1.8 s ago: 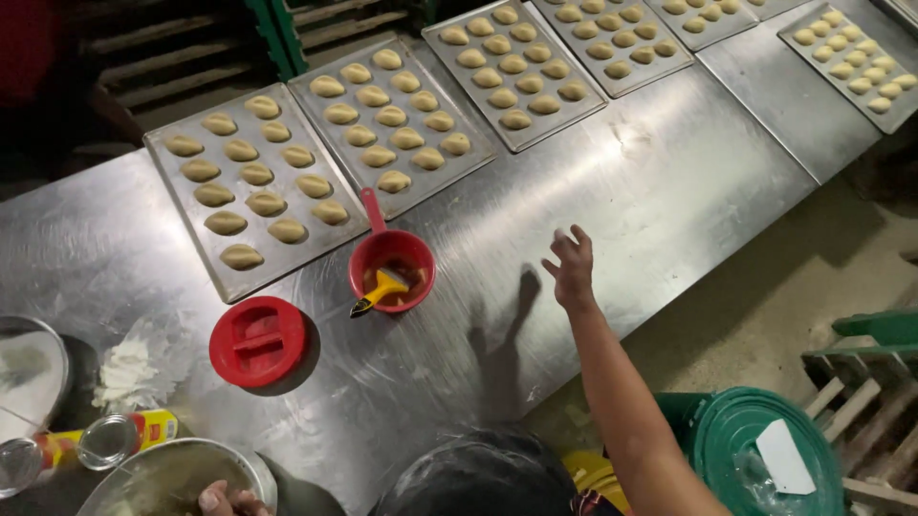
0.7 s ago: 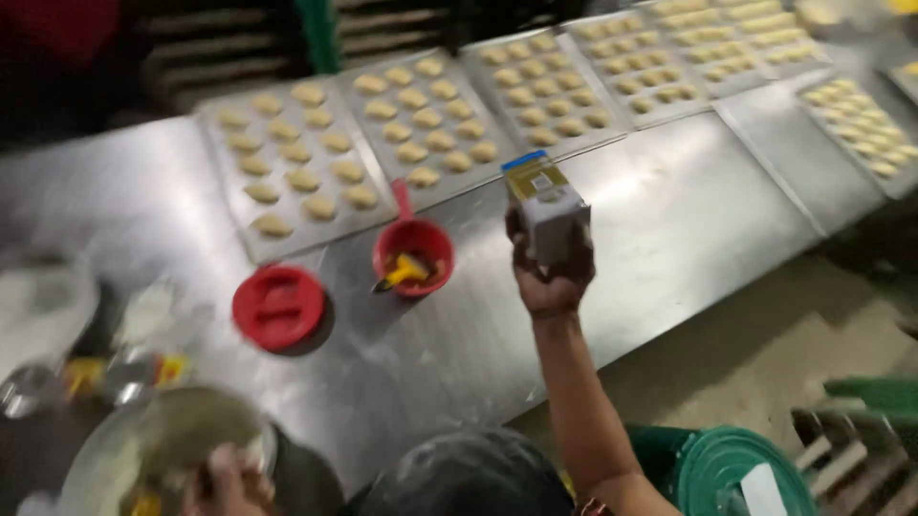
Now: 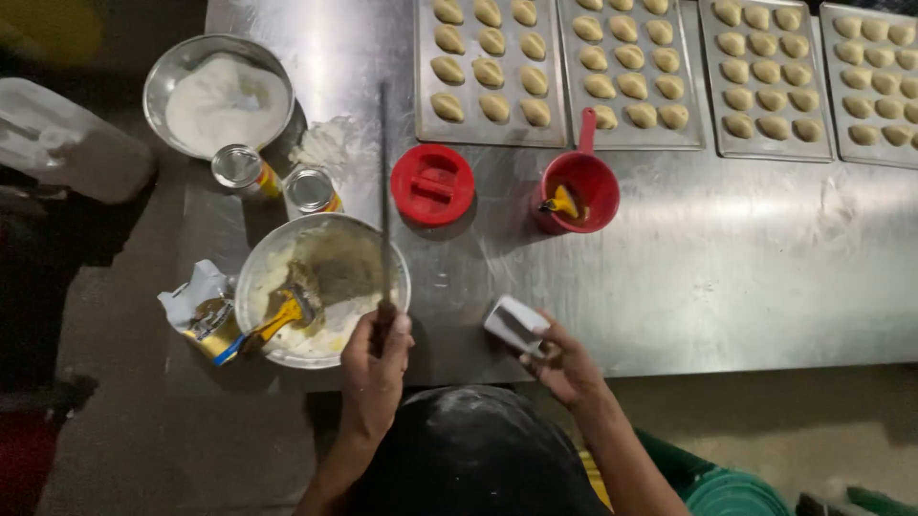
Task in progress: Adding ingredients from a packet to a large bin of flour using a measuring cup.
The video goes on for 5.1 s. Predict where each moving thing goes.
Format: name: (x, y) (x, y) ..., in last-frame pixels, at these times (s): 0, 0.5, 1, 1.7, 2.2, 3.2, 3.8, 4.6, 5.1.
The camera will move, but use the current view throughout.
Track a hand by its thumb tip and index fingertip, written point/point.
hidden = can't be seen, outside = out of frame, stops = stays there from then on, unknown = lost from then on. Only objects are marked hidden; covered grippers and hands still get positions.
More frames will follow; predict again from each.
gold and white brick-shaped yeast packet: (516, 327) (483, 314) (459, 323) (447, 331) (454, 334) (444, 340) (459, 329) stops
long knife with wooden handle: (384, 229) (482, 291) (489, 349) (498, 354) (499, 364) (538, 326) (491, 265) (229, 263) (278, 285)
flattened saf-instant yeast packet: (205, 314) (205, 314) (205, 314) (205, 314) (205, 314) (205, 314) (205, 314) (205, 314) (226, 284)
strip of foil packaging: hidden hidden hidden hidden hidden hidden (523, 289) (216, 238) hidden
left hand: (401, 321)/(405, 321) (405, 364)/(425, 367) (438, 373)/(447, 383) (448, 377)/(452, 396) (451, 391)/(462, 410) (493, 365)/(504, 387) (375, 387)/(392, 382) (255, 336)/(237, 341) (243, 334)/(233, 350)
right hand: (542, 331)/(532, 311) (508, 315)/(518, 286) (514, 327)/(498, 322) (505, 326)/(492, 326) (509, 332)/(500, 332) (503, 323)/(504, 320) (536, 282)/(535, 268) (224, 235)/(216, 232) (265, 265)/(266, 256)

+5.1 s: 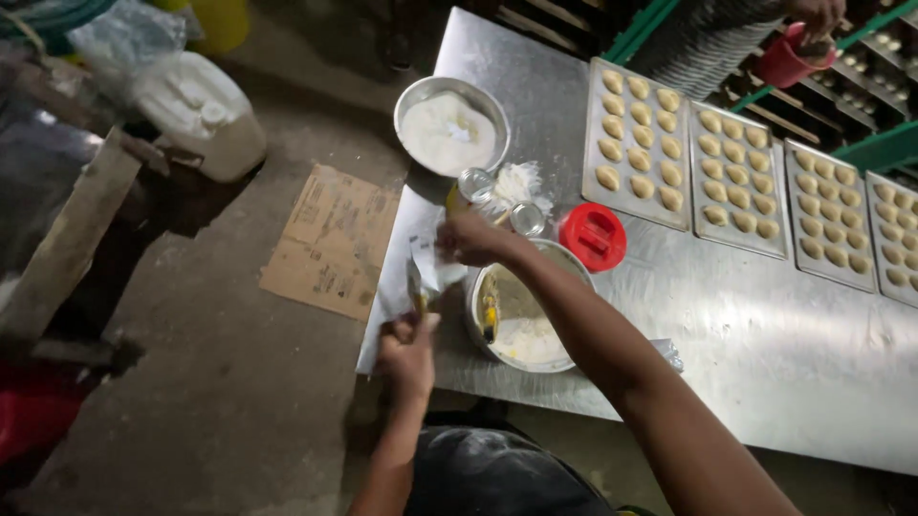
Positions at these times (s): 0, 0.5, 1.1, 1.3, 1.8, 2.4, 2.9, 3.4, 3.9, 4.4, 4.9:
gold and white brick-shaped yeast packet: (664, 354) (664, 354) (664, 354) (661, 350) (845, 402) outside outside outside outside outside outside
long knife with wooden handle: (416, 287) (381, 255) (398, 246) (390, 277) stops
left hand: (427, 321)/(407, 334) (380, 303)/(367, 292) (425, 277)/(418, 262) (545, 302)/(549, 284) (718, 427)/(766, 335) outside outside outside outside outside outside
right hand: (453, 265)/(451, 257) (467, 245)/(477, 237) (670, 352)/(684, 372) (651, 358)/(656, 375) (824, 431)/(825, 420) outside outside outside outside outside outside

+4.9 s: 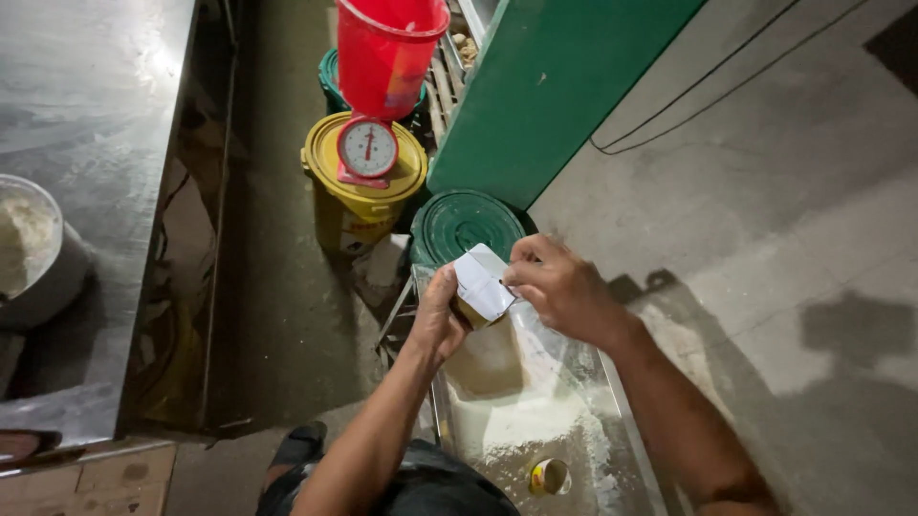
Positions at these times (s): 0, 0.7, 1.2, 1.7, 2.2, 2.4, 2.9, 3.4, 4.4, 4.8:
gold and white brick-shaped yeast packet: (482, 285) (480, 289) (492, 298) (502, 301) (515, 330) (524, 328) (494, 321) (493, 318) (457, 384) (539, 403)
small yellow tin measuring cup: (548, 477) (548, 477) (548, 477) (548, 477) (548, 477) (548, 477) (548, 477) (548, 477) (556, 476) (583, 475)
left hand: (446, 266)/(468, 259) (441, 261)/(485, 260) (452, 269)/(493, 269) (478, 275)/(489, 250) (512, 301)/(517, 301) (523, 302)/(527, 299) (497, 293)/(500, 293) (452, 324)/(481, 329) (433, 389)/(454, 379) (533, 416)/(521, 372)
right hand: (519, 288)/(513, 276) (521, 284)/(511, 282) (538, 289)/(529, 285) (556, 274)/(545, 282) (570, 357)/(534, 329) (545, 383)/(544, 337) (523, 352)/(518, 327) (521, 312)/(527, 323) (530, 492)/(569, 473) (557, 480)/(594, 463)

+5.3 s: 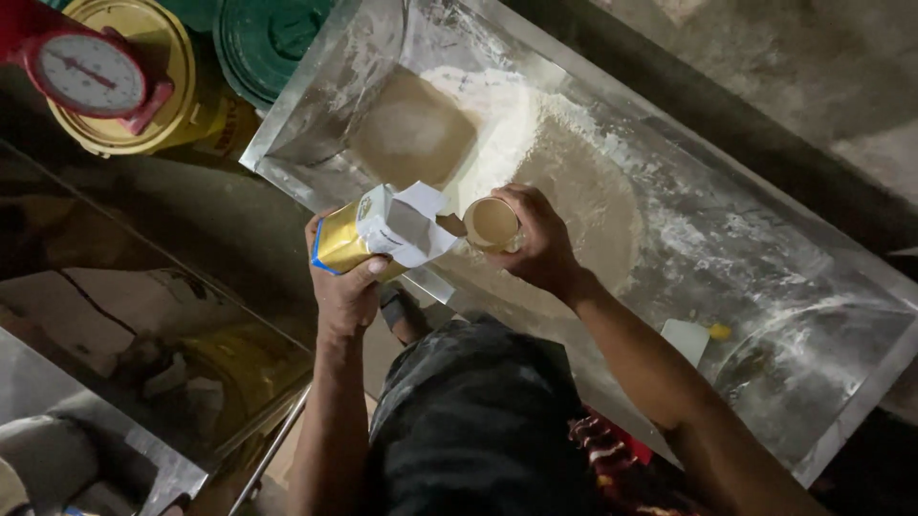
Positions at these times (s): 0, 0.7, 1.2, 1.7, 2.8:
gold and white brick-shaped yeast packet: (380, 232) (374, 231) (375, 227) (372, 223) (353, 259)
left hand: (381, 265)/(340, 212) (388, 264)/(331, 212) (392, 260)/(334, 207) (387, 256)/(333, 202) (298, 264)/(352, 230)

